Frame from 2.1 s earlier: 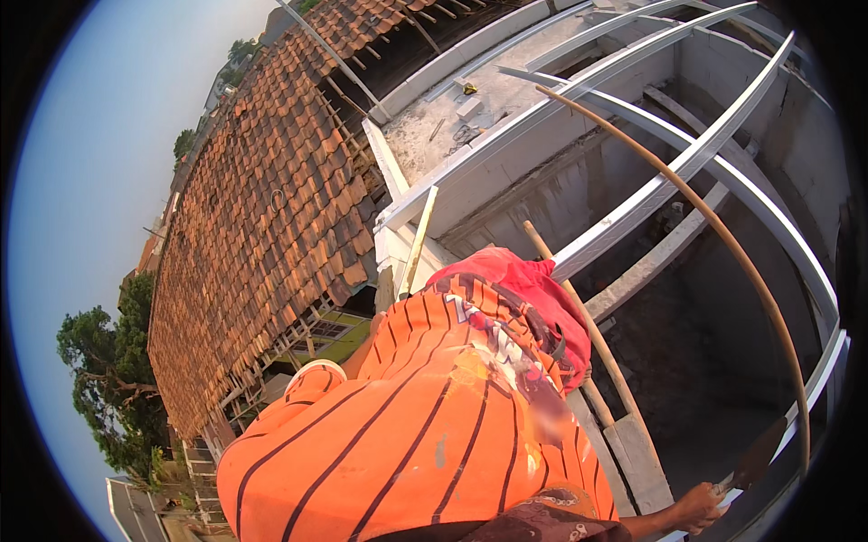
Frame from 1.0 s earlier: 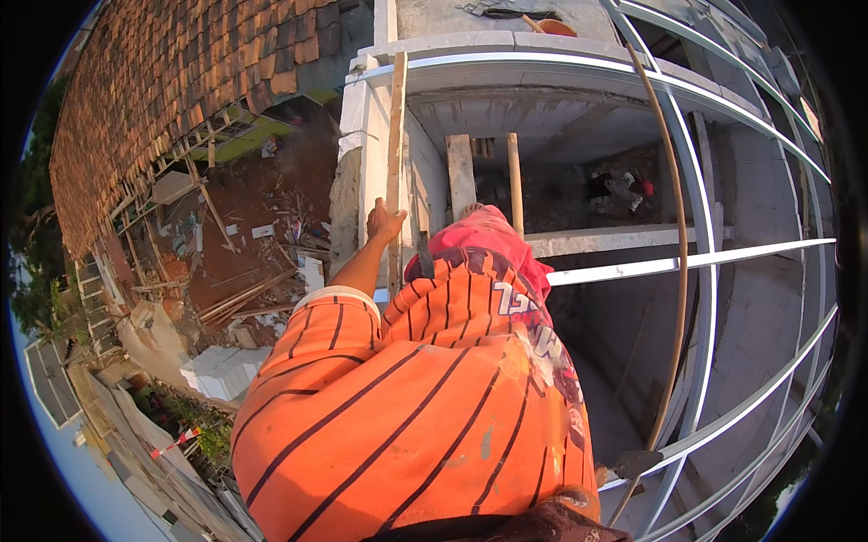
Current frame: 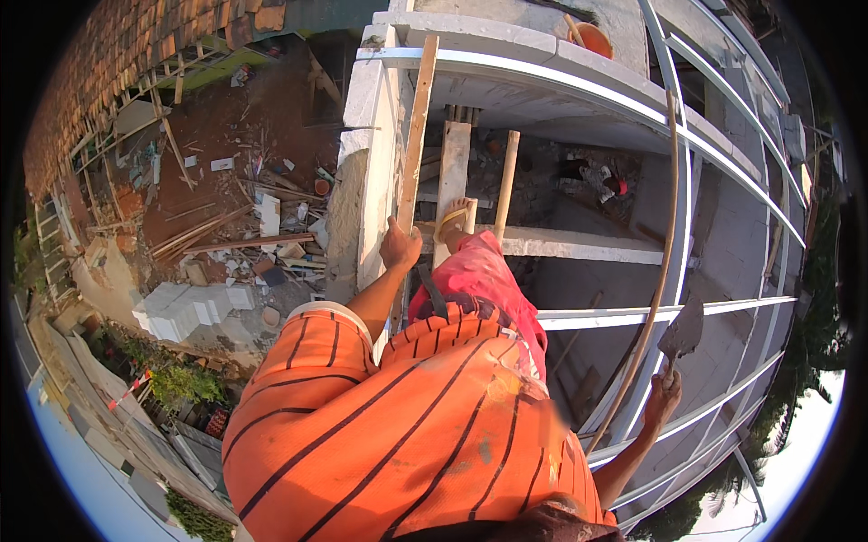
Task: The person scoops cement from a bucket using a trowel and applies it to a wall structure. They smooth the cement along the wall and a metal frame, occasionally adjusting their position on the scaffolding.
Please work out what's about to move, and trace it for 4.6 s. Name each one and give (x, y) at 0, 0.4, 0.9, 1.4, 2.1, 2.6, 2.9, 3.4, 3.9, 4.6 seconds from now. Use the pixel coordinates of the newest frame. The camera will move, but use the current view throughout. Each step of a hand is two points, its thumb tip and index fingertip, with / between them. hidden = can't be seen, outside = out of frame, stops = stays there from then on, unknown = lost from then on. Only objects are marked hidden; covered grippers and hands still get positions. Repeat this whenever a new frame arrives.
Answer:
trowel with wooden handle: (679, 335) (738, 375) (699, 371) (749, 224) (715, 28) outside hidden outside outside outside
left hand: (415, 229)/(394, 222) (415, 226)/(396, 220) (418, 224)/(396, 212) (421, 219)/(401, 210) (426, 220)/(401, 211) outside (457, 5)/(436, 13) (594, 113)/(590, 130) (531, 18)/(529, 22) outside
right hand: (660, 378)/(666, 369) (707, 409)/(715, 403) (667, 392)/(671, 389) (731, 272)/(734, 268) (732, 96)/(735, 82) unknown

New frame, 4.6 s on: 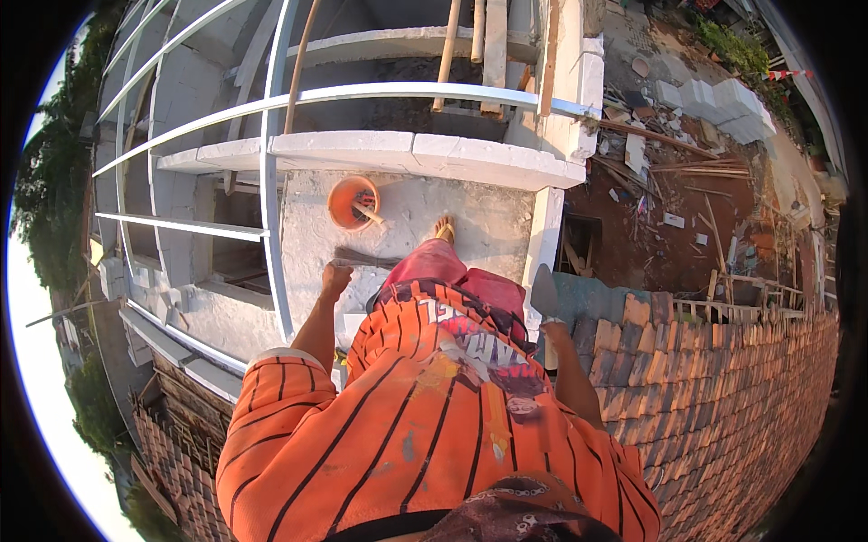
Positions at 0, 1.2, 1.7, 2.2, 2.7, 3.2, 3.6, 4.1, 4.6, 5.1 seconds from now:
trowel with wooden handle: (544, 295) (427, 164) (411, 145) stops
long bamboo pole: (306, 34) (307, 25) outside outside hidden outside outside (469, 40) (477, 55) (435, 42)
left hand: (351, 269)/(350, 266) (306, 125)/(301, 136) (382, 121)/(379, 134) (451, 89)/(444, 80) unknown
right hand: (540, 325)/(544, 324) (457, 165)/(454, 146) (360, 28)/(360, 43) outside (587, 147)/(593, 155) (669, 300)/(679, 313) (730, 204)/(729, 172) (784, 335)/(784, 309) unknown

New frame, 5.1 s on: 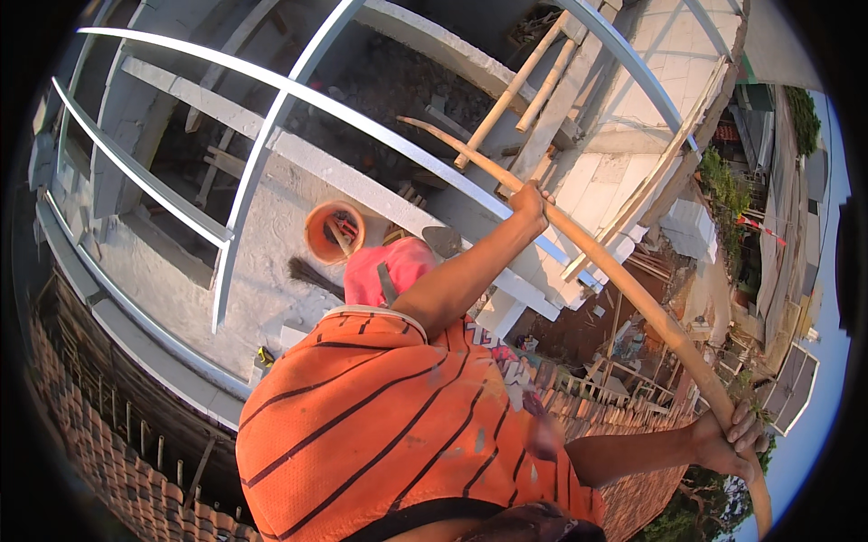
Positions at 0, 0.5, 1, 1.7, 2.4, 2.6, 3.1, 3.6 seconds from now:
long bamboo pole: (556, 217) (530, 196) (511, 184) (481, 165) (451, 135) (448, 143) (501, 138) (493, 106)
left hand: (536, 181)/(534, 186) (521, 174)/(522, 176) (514, 167)/(515, 169) (490, 150)/(473, 146) (456, 127)/(444, 124) (457, 142)/(445, 129) (525, 138)/(511, 137) (651, 64)/(633, 52)
right hand: (743, 481)/(756, 445) (770, 430)/(765, 401) (656, 290)/(667, 265) (532, 164)/(527, 174) (487, 112)/(487, 127) (493, 121)/(491, 140) (749, 133)/(706, 85) (453, 112)/(464, 103)

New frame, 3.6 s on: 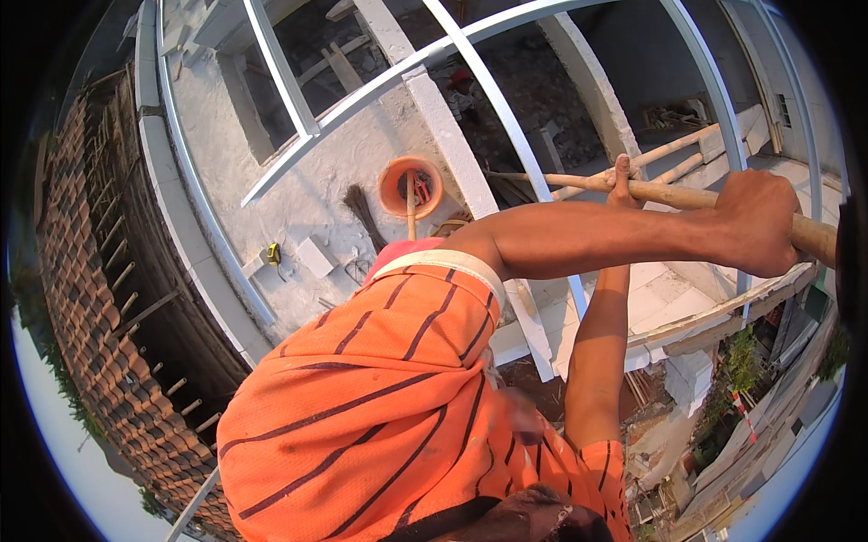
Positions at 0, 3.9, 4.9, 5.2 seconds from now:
long bamboo pole: (644, 191) (300, 346) (244, 295) (268, 254)
right hand: (602, 167)/(611, 164) (381, 328)/(378, 314) (445, 322)/(451, 316) (468, 376)/(473, 369)

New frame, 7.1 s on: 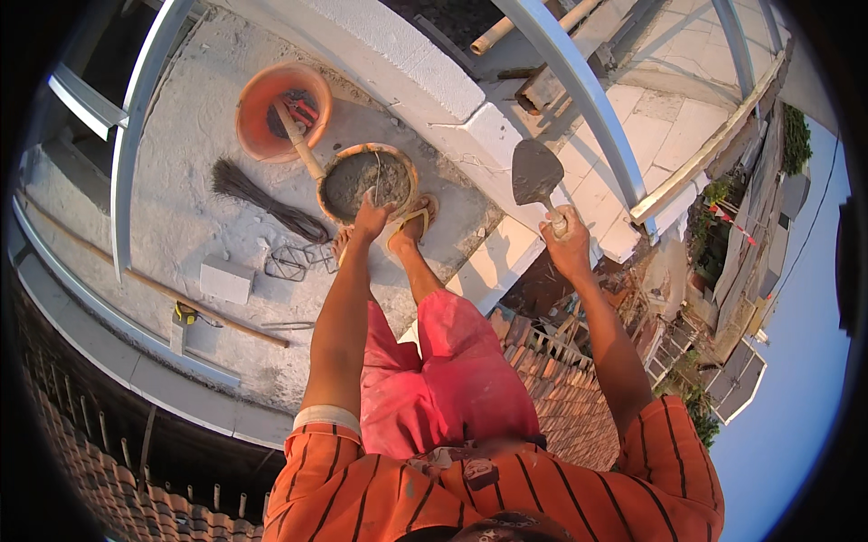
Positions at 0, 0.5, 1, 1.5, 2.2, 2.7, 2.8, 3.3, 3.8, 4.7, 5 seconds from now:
trowel with wooden handle: (538, 178) (525, 341) (574, 307) (616, 308) (572, 241) (584, 254) (592, 250) (679, 249) (647, 240) (666, 227) (681, 197)
bucket of cement: (368, 186) (489, 248) (708, 308) (723, 287) (681, 251) (660, 248) (656, 248) (623, 232) (601, 223) (593, 219) (594, 219)
left hand: (391, 204)/(377, 191) (433, 241)/(428, 243) (608, 276)/(606, 286) (641, 228)/(640, 241) (581, 197)/(579, 216) (561, 191)/(561, 200) (560, 188)/(561, 198) (551, 189)/(535, 198) (541, 185)/(525, 204) (548, 191)/(528, 210) (553, 197)/(529, 212)
right hand: (544, 225)/(554, 211) (498, 379)/(500, 375) (541, 332)/(527, 337) (580, 342)/(576, 339) (556, 263)/(547, 263) (573, 275)/(558, 276) (577, 277)/(563, 277) (646, 255)/(646, 259) (624, 262)/(616, 259) (660, 249)/(659, 246) (678, 220)/(673, 220)

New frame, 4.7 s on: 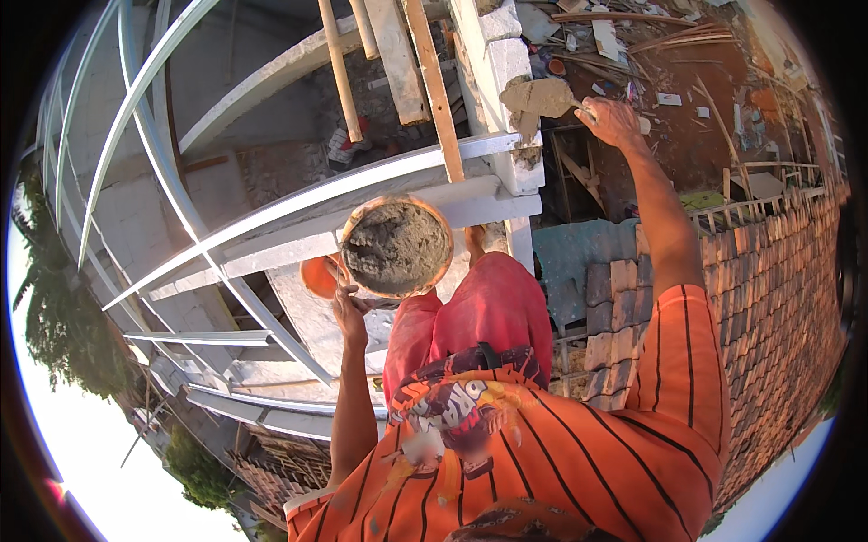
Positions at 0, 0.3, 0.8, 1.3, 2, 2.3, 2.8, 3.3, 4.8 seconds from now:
trowel with wooden handle: (545, 98) (527, 46) (553, 107) (543, 79) (524, 69) (529, 129) (460, 224) (438, 241) (518, 107)
left hand: (338, 289)/(355, 290) (338, 290)/(356, 290) (338, 290)/(357, 289) (339, 290)/(357, 289) (336, 293)/(352, 292) (336, 289)/(353, 287) (344, 278)/(362, 277) (356, 272)/(375, 271) (349, 284)/(361, 279)
right hand: (580, 113)/(587, 103) (560, 63)/(571, 59) (568, 146)/(581, 145) (569, 108)/(578, 114) (557, 87)/(568, 83) (563, 138)/(557, 157) (494, 245)/(509, 234) (468, 256)/(478, 252) (500, 162)/(512, 157)

